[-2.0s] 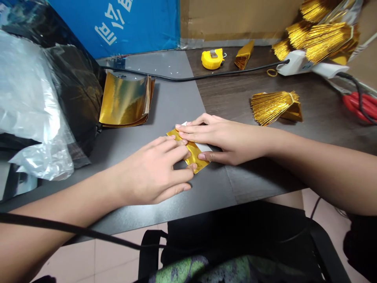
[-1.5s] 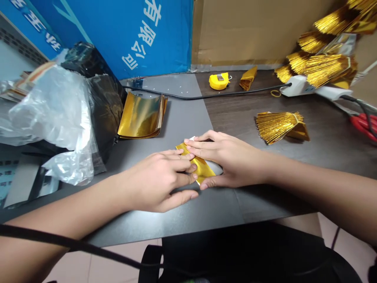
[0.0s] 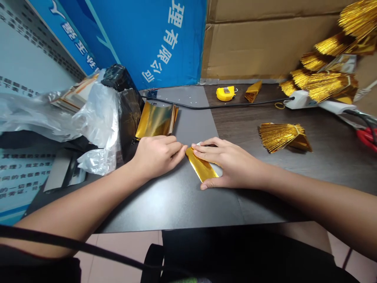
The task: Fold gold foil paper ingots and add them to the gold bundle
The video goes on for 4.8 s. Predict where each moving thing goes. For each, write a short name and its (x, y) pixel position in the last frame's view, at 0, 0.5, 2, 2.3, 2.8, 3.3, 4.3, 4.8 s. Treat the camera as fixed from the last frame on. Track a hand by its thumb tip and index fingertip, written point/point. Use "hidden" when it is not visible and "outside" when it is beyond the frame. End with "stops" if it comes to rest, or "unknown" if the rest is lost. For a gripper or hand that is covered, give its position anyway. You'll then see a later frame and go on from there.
gold foil sheet with white backing: (204, 165) (211, 164) (209, 179) stops
left hand: (186, 149)/(177, 153) (195, 172)/(191, 166) (195, 165)/(191, 161) (193, 167)/(188, 164) (192, 170)/(190, 169) (196, 177)/(198, 175) (197, 179)/(198, 175) (195, 181)/(198, 178)
right hand: (200, 188)/(191, 152) (218, 181)/(199, 163) (210, 181)/(202, 183) (211, 183)/(200, 184) (210, 180)/(205, 181) (211, 180)/(207, 178) (210, 175)/(206, 178) (210, 175)/(202, 175)

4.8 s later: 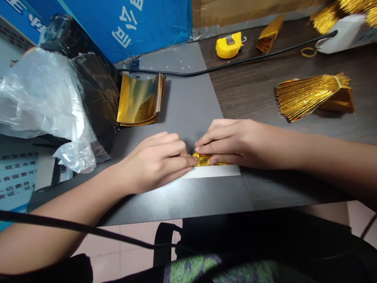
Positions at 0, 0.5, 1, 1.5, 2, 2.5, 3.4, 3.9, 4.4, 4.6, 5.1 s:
left hand: (191, 168)/(195, 164) (193, 169)/(194, 161) (192, 164)/(190, 159) (191, 169)/(194, 166) (193, 171)/(197, 167) (194, 172)/(198, 167) (193, 179)/(190, 170) (191, 178)/(189, 172) (191, 178)/(191, 173) (190, 177)/(191, 172) (188, 176)/(193, 170)
right hand: (208, 160)/(199, 160) (209, 161)/(201, 158) (207, 159)/(200, 159) (206, 159)/(203, 161) (209, 160)/(204, 163) (210, 156)/(201, 163) (208, 158)/(200, 162) (210, 155)/(201, 162) (212, 155)/(203, 173) stops

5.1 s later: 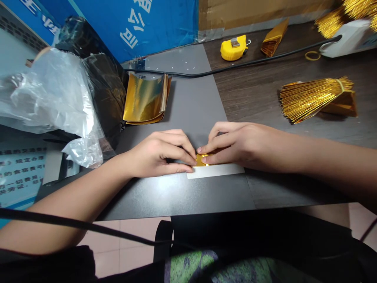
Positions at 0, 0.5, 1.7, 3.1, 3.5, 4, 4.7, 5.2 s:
gold foil sheet with white backing: (214, 164) (213, 164) (210, 166) (203, 166) (206, 174) (204, 159) (200, 157) (197, 157)
left hand: (192, 174)/(196, 168) (191, 175)/(194, 170) (190, 181)/(189, 177) (197, 229)/(196, 191) (208, 207)/(196, 203) (196, 174)/(188, 171) (195, 167)/(178, 164) (188, 164)/(178, 165)
right hand: (217, 154)/(208, 169) (217, 154)/(207, 168) (215, 163)/(205, 170) (214, 169)/(214, 168) (215, 180)/(220, 178) (213, 162)/(208, 172) (199, 167)/(207, 173) (198, 165)/(209, 172)

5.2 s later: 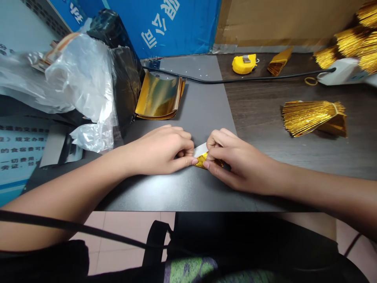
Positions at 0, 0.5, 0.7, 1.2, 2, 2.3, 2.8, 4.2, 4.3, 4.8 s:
left hand: (196, 162)/(185, 162) (195, 160)/(184, 162) (194, 160)/(185, 162) (195, 159)/(187, 161) (195, 158)/(187, 162) (194, 159)/(185, 162) (194, 157)/(184, 162) (193, 155)/(183, 155) (195, 155)/(183, 150) (184, 144)/(181, 149)
right hand: (207, 162)/(215, 171) (206, 163)/(218, 173) (207, 162)/(217, 171) (207, 163)/(215, 171) (207, 162)/(216, 171) (206, 162)/(216, 172) (206, 162)/(216, 172) (208, 161)/(202, 163) stops

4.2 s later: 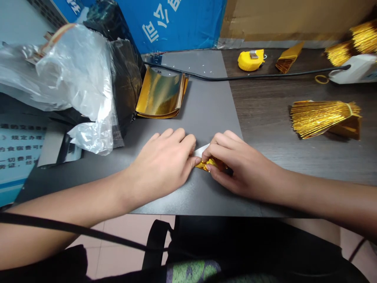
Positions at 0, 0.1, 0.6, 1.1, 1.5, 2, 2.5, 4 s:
gold foil sheet with white backing: (206, 159) (206, 159) (201, 159) (203, 160) (207, 162) (212, 161) (218, 155) (216, 158)
left hand: (196, 157)/(185, 155) (198, 157)/(185, 150) (187, 145)/(183, 149) (197, 161)/(191, 152) (201, 161)/(197, 154) (204, 161)/(202, 162) (206, 161)/(200, 164) (208, 163)/(207, 157)
right hand: (212, 163)/(206, 165) (212, 162)/(207, 167) (211, 163)/(207, 167) (211, 164)/(206, 167) (211, 163)/(207, 167) (211, 164)/(215, 169) (218, 195)/(203, 172) (224, 189)/(215, 183)

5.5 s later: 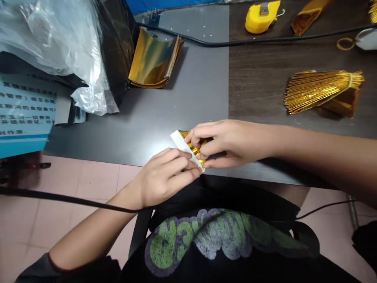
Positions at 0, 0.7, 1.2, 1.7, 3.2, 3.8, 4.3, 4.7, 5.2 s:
gold foil sheet with white backing: (188, 150) (192, 150) (192, 151) (192, 150) (188, 151) (204, 140) (205, 132) stops
left hand: (193, 176)/(199, 174) (199, 168)/(200, 170) (198, 167)/(196, 166) (197, 166)/(196, 166) (178, 158)/(181, 157) (188, 141)/(193, 140) (209, 142)/(208, 131) (205, 148)/(219, 122) (205, 148)/(216, 126)
right hand: (203, 166)/(204, 165) (203, 171)/(202, 167) (204, 172)/(202, 167) (203, 171)/(204, 167) (199, 167)/(205, 164) (221, 150)/(216, 148) (220, 121)/(213, 122) (220, 119)/(221, 117) (224, 113)/(223, 113)

